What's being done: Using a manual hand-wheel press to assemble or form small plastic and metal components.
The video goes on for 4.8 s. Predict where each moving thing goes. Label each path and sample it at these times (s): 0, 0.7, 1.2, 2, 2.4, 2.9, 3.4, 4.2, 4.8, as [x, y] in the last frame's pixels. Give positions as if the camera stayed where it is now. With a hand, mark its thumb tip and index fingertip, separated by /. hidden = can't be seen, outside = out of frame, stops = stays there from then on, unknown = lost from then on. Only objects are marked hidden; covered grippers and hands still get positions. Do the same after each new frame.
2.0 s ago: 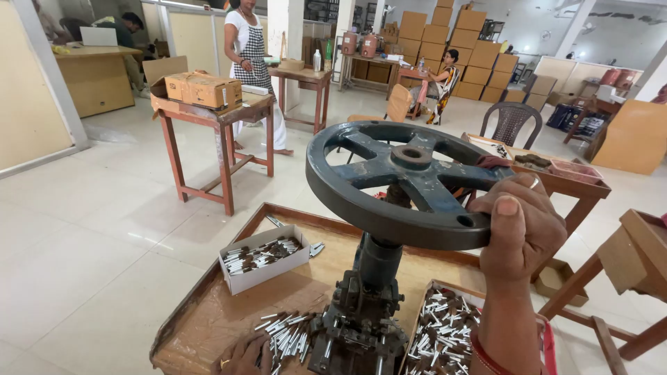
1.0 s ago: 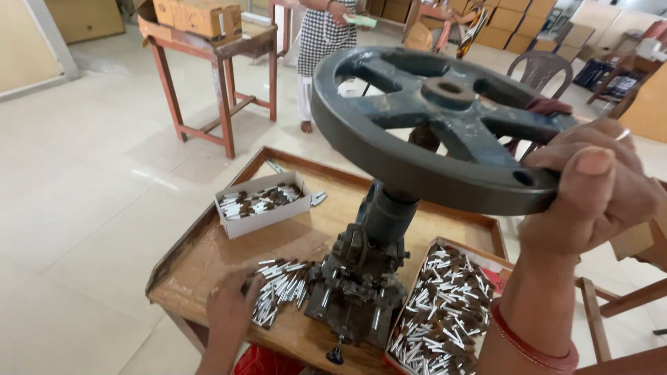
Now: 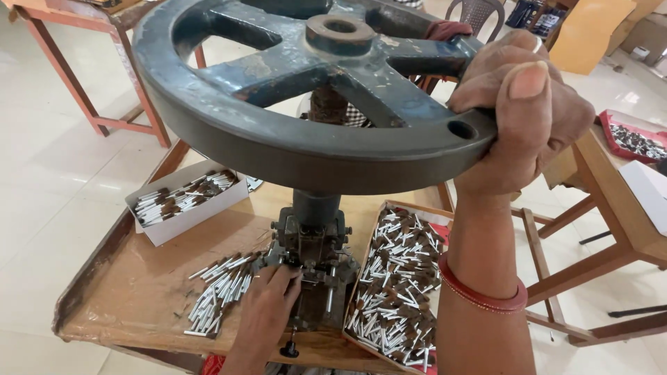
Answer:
metal pin with brown plastic head: [294, 271] [313, 273] hidden hidden hidden hidden hidden hidden hidden
left hand: [298, 281]/[294, 272] [307, 298]/[303, 275] [317, 288]/[314, 275] [221, 278]/[219, 270] [309, 280]/[297, 271] [308, 302]/[301, 269] [311, 283]/[310, 271] [199, 272]/[197, 271] [311, 286]/[293, 272]
right hand: [534, 78]/[469, 109] [499, 87]/[449, 140] [485, 117]/[431, 140] [531, 71]/[470, 105] [537, 63]/[470, 103] [524, 67]/[460, 118] [474, 117]/[420, 135] [506, 108]/[457, 123] [507, 85]/[442, 118]

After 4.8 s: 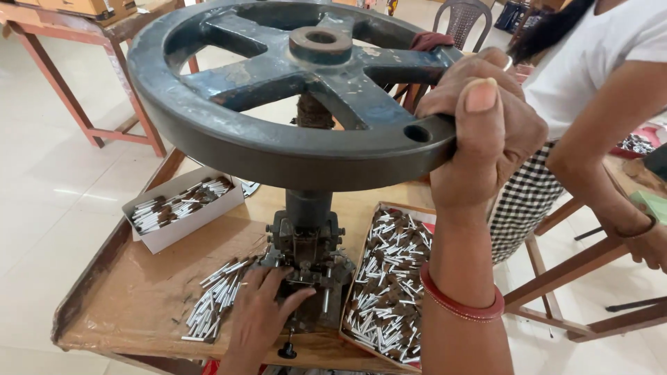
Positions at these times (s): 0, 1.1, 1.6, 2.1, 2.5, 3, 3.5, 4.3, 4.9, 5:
blue metal press hand wheel: [319, 61] [314, 63] [314, 65] [326, 67] [322, 58] [310, 73] [312, 59] [314, 64] [312, 60] [311, 56]
metal pin with brown plastic head: hidden hidden hidden [291, 282] [302, 272] hidden hidden hidden hidden hidden
metal pin with brown plastic head: hidden hidden hidden hidden hidden hidden hidden [284, 284] [298, 278] [298, 277]
left hand: [306, 287]/[289, 274] [350, 310]/[361, 294] [205, 276]/[206, 278] [285, 294]/[282, 285] [309, 309]/[293, 268] [303, 302]/[299, 287] [346, 312]/[359, 289] [276, 296]/[272, 289] [301, 317]/[292, 277] [300, 315]/[288, 281]
right hand: [480, 87]/[426, 119] [485, 109]/[428, 136] [476, 105]/[428, 137] [515, 90]/[460, 112] [516, 83]/[456, 108] [218, 109]/[282, 179] [485, 101]/[436, 122] [509, 88]/[452, 112] [506, 91]/[452, 107] [516, 86]/[459, 109]

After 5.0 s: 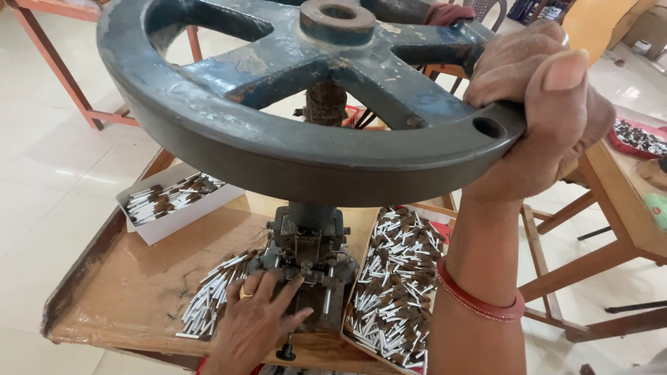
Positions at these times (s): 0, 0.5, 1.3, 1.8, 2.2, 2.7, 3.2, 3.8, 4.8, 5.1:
blue metal press hand wheel: [335, 42] [298, 63] [338, 50] [341, 50] [343, 44] [333, 44] [329, 46] [326, 39] [337, 54] [328, 48]
metal pin with brown plastic head: hidden hidden hidden hidden [214, 260] [300, 275] [305, 278] hidden hidden hidden
left hand: [308, 313]/[296, 278] [306, 304]/[300, 284] [314, 292]/[310, 279] [286, 307]/[302, 290] [203, 273]/[202, 270] [303, 289]/[292, 281] [305, 312]/[298, 277] [315, 296]/[321, 280] [284, 295]/[279, 287] [313, 300]/[292, 270]
right hand: [574, 78]/[497, 103] [205, 133]/[271, 178] [548, 97]/[479, 119] [538, 77]/[481, 101] [549, 79]/[490, 93] [564, 72]/[493, 91] [558, 69]/[486, 117] [535, 94]/[458, 128] [563, 67]/[491, 98] [555, 68]/[479, 107]

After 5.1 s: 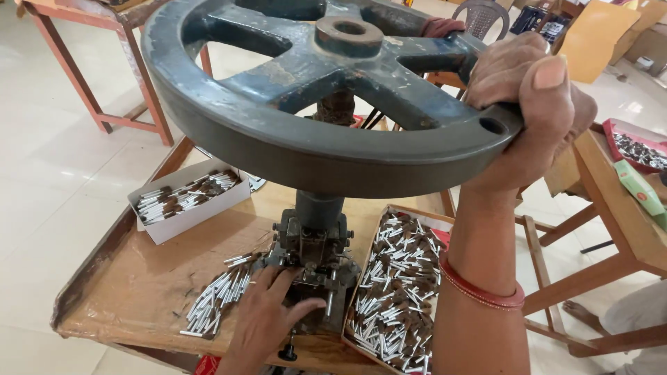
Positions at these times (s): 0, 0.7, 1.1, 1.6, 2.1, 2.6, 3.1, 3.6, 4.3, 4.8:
blue metal press hand wheel: [346, 55] [327, 68] [345, 60] [339, 61] [343, 53] [345, 60] [335, 65] [347, 58] stops
metal pin with brown plastic head: hidden hidden hidden [233, 258] [304, 275] [310, 278] hidden hidden hidden hidden
metal pin with brown plastic head: hidden hidden hidden hidden hidden hidden hidden [242, 261] [305, 281] [311, 274]
left hand: [318, 297]/[298, 268] [309, 303]/[305, 286] [353, 308]/[372, 292] [222, 265]/[219, 261] [310, 286]/[297, 276] [309, 309]/[304, 278] [308, 305]/[324, 287] [229, 267]/[228, 264] [303, 293]/[297, 290] [313, 316]/[305, 275]
right hand: [552, 78]/[483, 113] [214, 104]/[287, 173] [545, 98]/[476, 128] [533, 104]/[464, 133] [543, 81]/[479, 112] [508, 111]/[452, 155] [516, 113]/[459, 139] [529, 127]/[467, 145] [553, 107]/[486, 132] [535, 106]/[465, 142]

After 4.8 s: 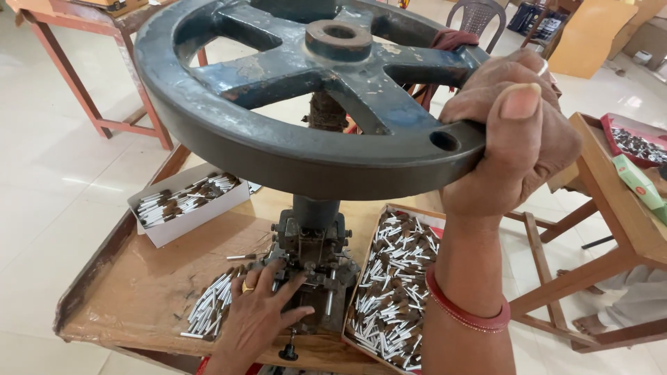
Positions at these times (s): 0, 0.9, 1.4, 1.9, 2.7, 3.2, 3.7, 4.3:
blue metal press hand wheel: [336, 56] [334, 60] [332, 57] [338, 62] [322, 54] [317, 55] [339, 51] [331, 61]
metal pin with brown plastic head: [241, 257] [241, 257] [255, 269] [271, 282] [305, 275] hidden hidden hidden
left hand: [311, 314]/[302, 273] [312, 297]/[310, 280] [239, 262]/[232, 264] [265, 293]/[262, 285] [309, 313]/[301, 277] [309, 305]/[319, 287] [212, 286]/[210, 281] [291, 297]/[291, 287]
right hand: [517, 96]/[452, 135] [499, 122]/[447, 148] [521, 112]/[458, 139] [544, 96]/[486, 114] [478, 103]/[423, 140] [517, 96]/[451, 127] [534, 110]/[470, 125] [531, 108]/[465, 126]

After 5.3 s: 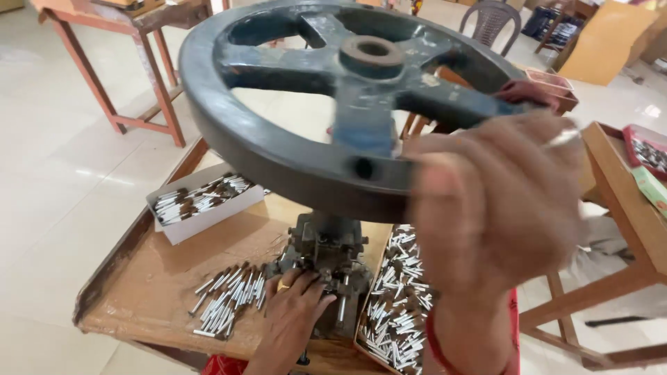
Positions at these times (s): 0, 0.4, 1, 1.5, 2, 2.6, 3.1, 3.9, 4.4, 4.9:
metal pin with brown plastic head: hidden hidden [293, 285] [321, 277] hidden hidden hidden hidden hidden hidden
metal pin with brown plastic head: hidden hidden hidden hidden hidden hidden [295, 291] [325, 284] [324, 285] [326, 276]
left hand: [329, 298]/[320, 279] [345, 315]/[353, 310] [288, 291]/[283, 281] [330, 317]/[313, 274] [328, 303]/[326, 287] [281, 299]/[279, 298] [286, 306]/[284, 294] [321, 300]/[321, 283] [324, 307]/[322, 291] [326, 314]/[321, 279]
right hand: [452, 159]/[423, 165] [480, 101]/[434, 119] [563, 115]/[504, 119] [566, 107]/[503, 121] [277, 129]/[323, 170] [546, 119]/[487, 140] [576, 115]/[514, 127] [562, 106]/[500, 126] [548, 110]/[491, 127] [558, 102]/[481, 135]

